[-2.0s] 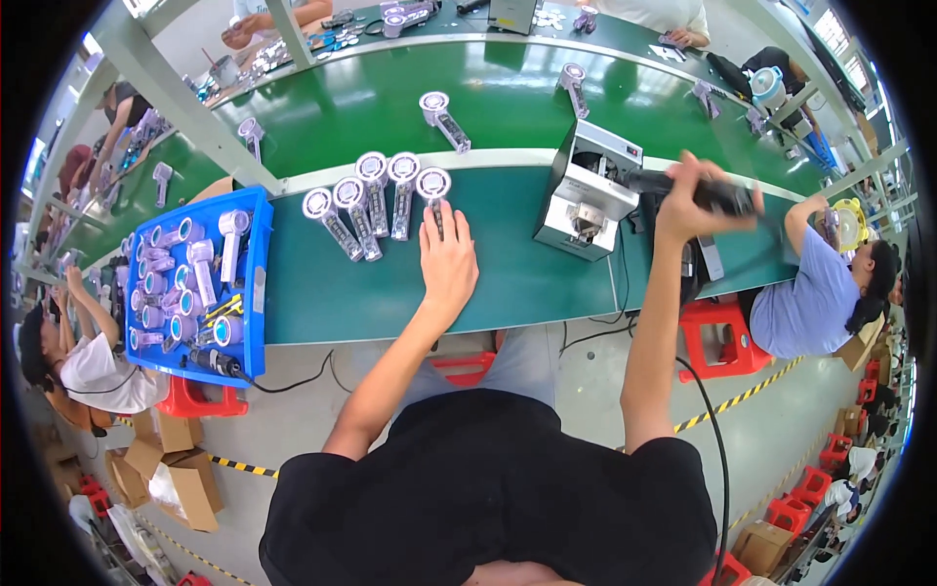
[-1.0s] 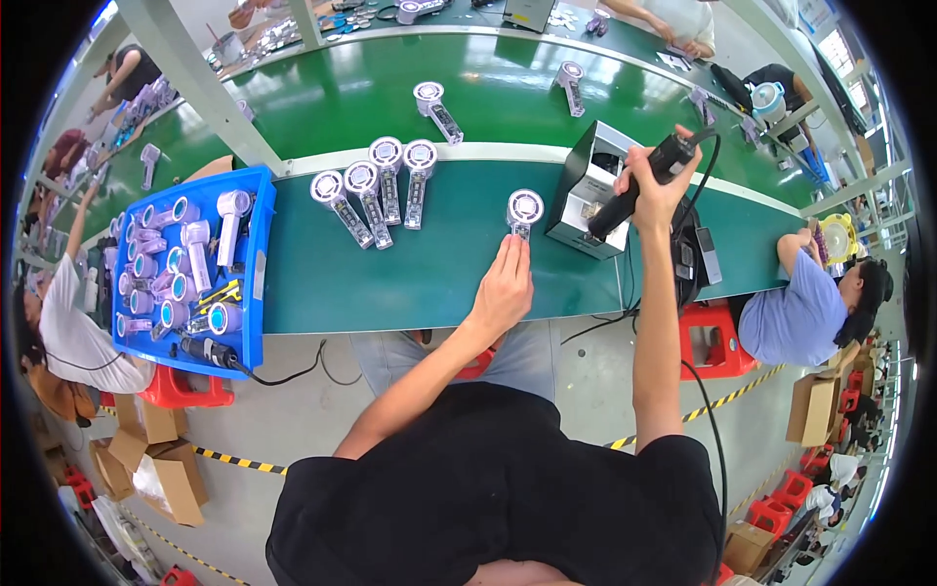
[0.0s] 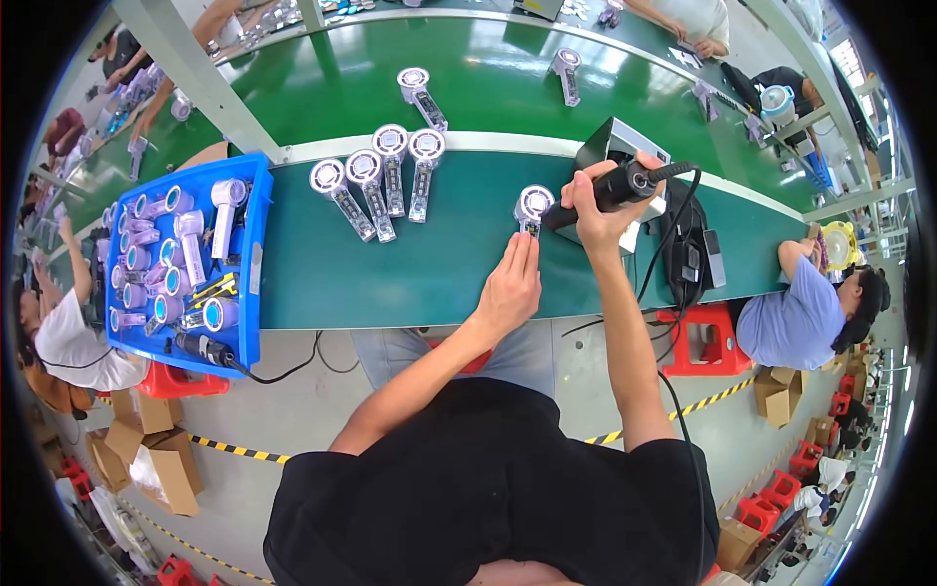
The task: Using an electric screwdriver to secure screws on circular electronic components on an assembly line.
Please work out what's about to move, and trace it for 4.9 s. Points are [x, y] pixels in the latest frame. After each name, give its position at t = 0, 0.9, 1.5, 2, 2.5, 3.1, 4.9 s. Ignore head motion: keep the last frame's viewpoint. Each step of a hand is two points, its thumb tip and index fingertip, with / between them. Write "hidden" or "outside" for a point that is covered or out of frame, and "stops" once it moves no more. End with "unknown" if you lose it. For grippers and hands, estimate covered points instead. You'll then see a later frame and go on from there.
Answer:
black corded electric screwdriver: [597, 196] [669, 195] [676, 195] [634, 198] [592, 188] [584, 197] [668, 188]
right hand: [573, 173]/[632, 150] [660, 154]/[712, 139] [670, 156]/[722, 142] [626, 164]/[689, 140] [572, 158]/[635, 131] [547, 178]/[612, 151] [653, 151]/[711, 128]

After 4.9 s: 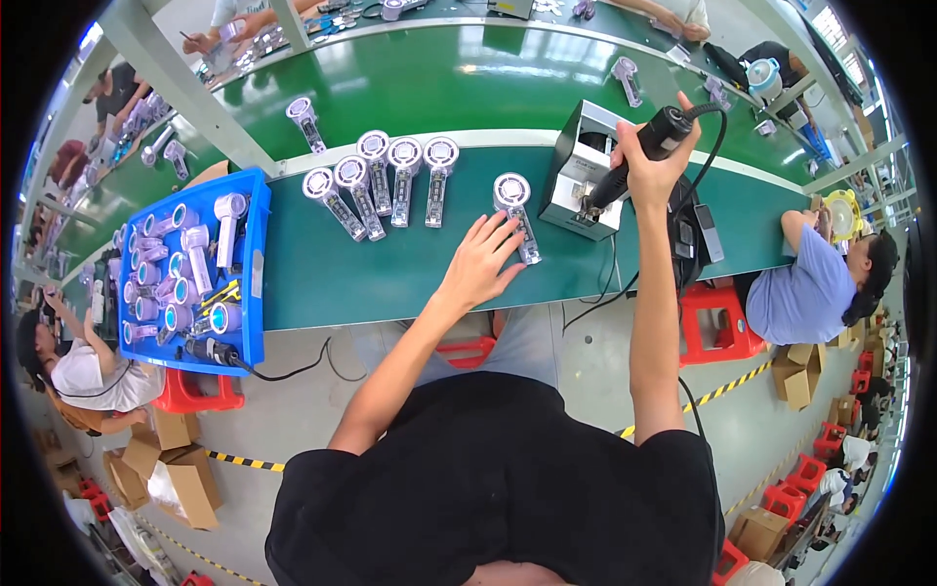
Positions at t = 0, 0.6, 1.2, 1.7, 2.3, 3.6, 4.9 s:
black corded electric screwdriver: [638, 158] [613, 216] [609, 230] [651, 167] [620, 205] [584, 250] [650, 259]
lilac handheld fan: [517, 212] [519, 213] [520, 215] [522, 214] [522, 214] [503, 215] [439, 72]
left hand: [517, 269]/[524, 236] [531, 274]/[539, 254] [531, 273]/[539, 253] [528, 277]/[540, 251] [528, 275]/[540, 251] [522, 275]/[531, 254] [536, 99]/[549, 73]
right hand: [618, 123]/[674, 94] [598, 189]/[654, 154] [585, 216]/[642, 185] [636, 132]/[698, 109] [605, 178]/[664, 140] [539, 241]/[594, 213] [613, 257]/[629, 247]

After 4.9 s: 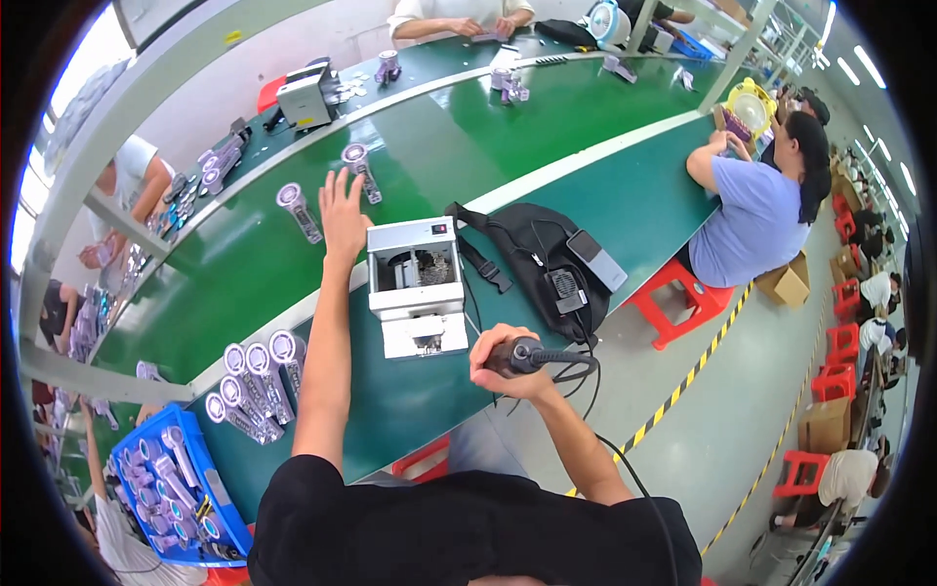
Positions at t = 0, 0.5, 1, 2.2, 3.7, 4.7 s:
black corded electric screwdriver: [512, 357] [509, 361] [522, 341] [420, 294] [360, 353] [419, 300]
lilac handheld fan: [360, 170] [363, 178] [334, 294] [324, 413] [320, 403] hidden
left hand: [357, 212]/[357, 178] [350, 208]/[358, 185] [331, 318]/[324, 291] [402, 404]/[385, 381] [403, 405]/[383, 376] unknown
right hand: [469, 379]/[481, 360] [464, 370]/[476, 349] [485, 338]/[502, 329] [394, 251]/[402, 257] [342, 343]/[348, 325] [432, 241]/[402, 256]

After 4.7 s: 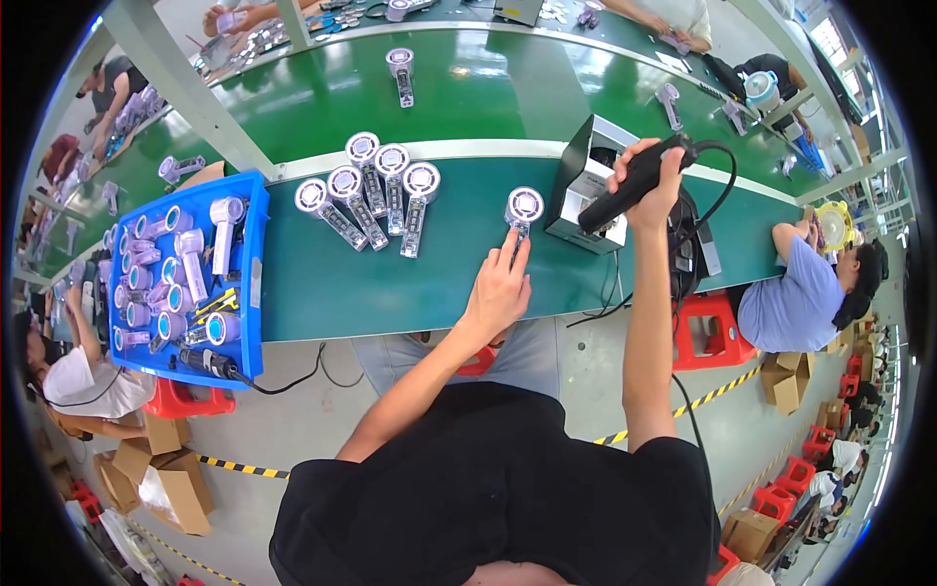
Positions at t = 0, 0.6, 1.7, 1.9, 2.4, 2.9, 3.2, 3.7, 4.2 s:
black corded electric screwdriver: [635, 185] [558, 185] [545, 188] [550, 189] [654, 199] [661, 188] [650, 178] [620, 225] [611, 234]
right hand: [680, 151]/[636, 148] [561, 170]/[543, 157] [528, 193]/[523, 177] [523, 188]/[525, 179] [665, 185]/[655, 158] [684, 158]/[670, 147] [680, 142]/[655, 135] [662, 214]/[623, 190] [640, 235]/[608, 203]

